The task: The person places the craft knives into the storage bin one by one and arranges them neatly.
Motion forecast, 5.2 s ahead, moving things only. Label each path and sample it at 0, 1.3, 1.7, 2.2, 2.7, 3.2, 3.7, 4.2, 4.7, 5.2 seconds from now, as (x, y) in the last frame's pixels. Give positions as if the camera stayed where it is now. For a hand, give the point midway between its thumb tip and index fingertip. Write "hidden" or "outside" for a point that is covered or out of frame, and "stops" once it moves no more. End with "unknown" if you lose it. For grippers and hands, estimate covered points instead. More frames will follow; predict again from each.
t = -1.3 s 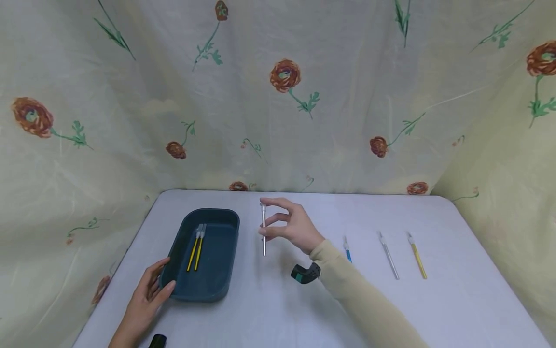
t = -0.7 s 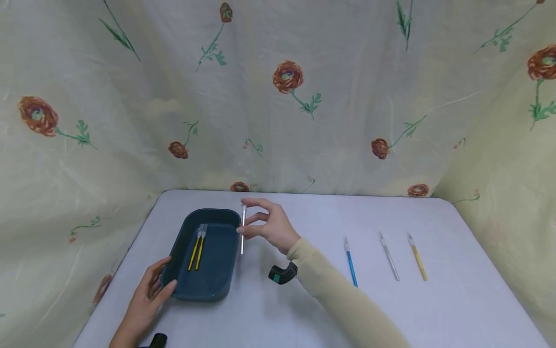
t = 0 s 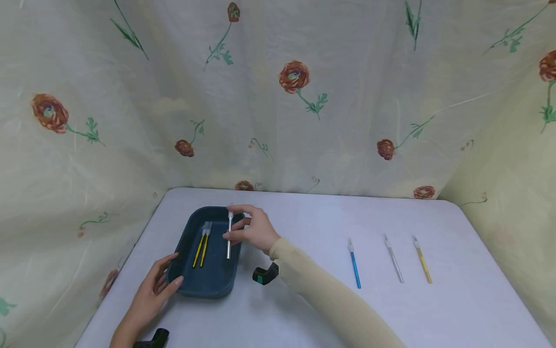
silver craft knife: (229, 235) (209, 240) (210, 241) (210, 244) (210, 244) (209, 245) (208, 246) (208, 245) (212, 244) (212, 244)
right hand: (236, 219) (220, 224) (220, 225) (222, 228) (220, 229) (218, 230) (218, 231) (217, 226) (215, 217) (239, 211)

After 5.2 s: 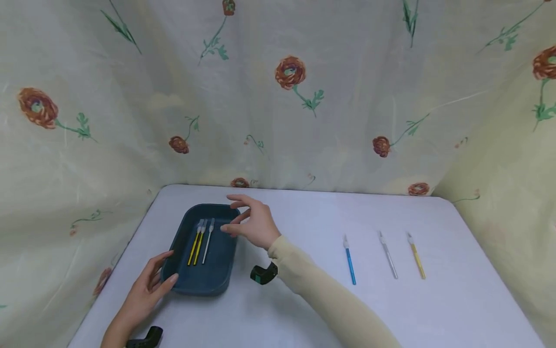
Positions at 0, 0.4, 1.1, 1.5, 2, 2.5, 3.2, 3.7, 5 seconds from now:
right hand: (235, 209) (267, 213) (325, 220) (341, 226) (350, 235) (345, 243) (343, 245) (345, 246) (350, 245)

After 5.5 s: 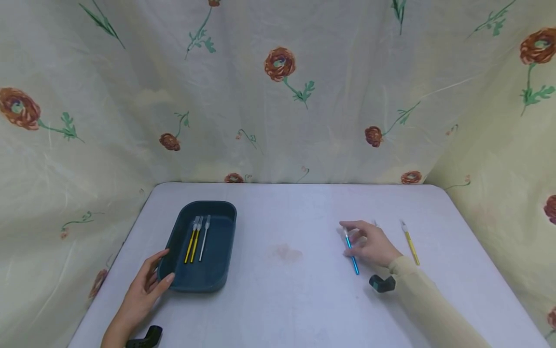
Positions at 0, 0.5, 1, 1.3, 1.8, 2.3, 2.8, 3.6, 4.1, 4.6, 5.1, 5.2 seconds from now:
blue craft knife: (351, 251) (349, 249) (342, 247) (339, 244) (319, 238) (298, 231) (278, 227) (245, 229) (229, 225) (216, 225) (210, 230) (210, 231)
right hand: (345, 233) (344, 232) (338, 229) (334, 225) (317, 220) (297, 214) (279, 210) (248, 211) (234, 208) (222, 209) (217, 214) (217, 215)

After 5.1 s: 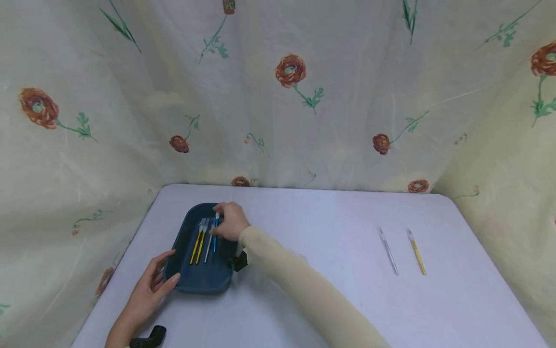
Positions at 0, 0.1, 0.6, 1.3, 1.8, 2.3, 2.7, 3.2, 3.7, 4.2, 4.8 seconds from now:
blue craft knife: (216, 232) (216, 233) (218, 235) (216, 238) (211, 241) stops
right hand: (223, 216) (223, 218) (224, 219) (222, 224) (220, 226) (220, 225) (218, 219) (227, 205) (266, 193) (321, 193) (375, 210)

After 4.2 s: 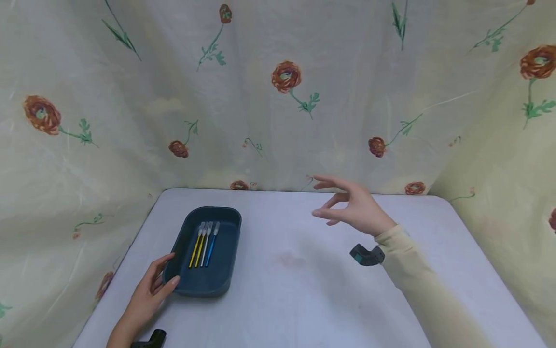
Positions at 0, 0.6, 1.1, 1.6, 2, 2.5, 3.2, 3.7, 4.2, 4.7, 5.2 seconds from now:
silver craft knife: (386, 253) (386, 253) (386, 253) (386, 253) (387, 254) (388, 254) (389, 252) (380, 251) (363, 244) (346, 236) (329, 227)
right hand: (317, 195) (371, 211) (379, 228) (379, 237) (376, 239) (377, 238) (378, 234) (372, 232) (356, 225) (341, 217) (326, 208)

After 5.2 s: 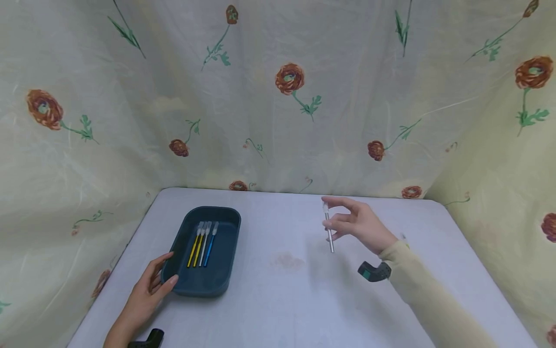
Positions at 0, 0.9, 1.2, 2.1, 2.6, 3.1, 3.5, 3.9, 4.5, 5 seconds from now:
silver craft knife: (329, 228) (282, 222) (269, 222) (225, 225) (213, 228) (204, 233) (201, 238) (199, 241) (197, 242) (194, 245)
right hand: (326, 209) (284, 204) (273, 204) (234, 207) (223, 211) (214, 217) (210, 221) (208, 225) (206, 227) (204, 229)

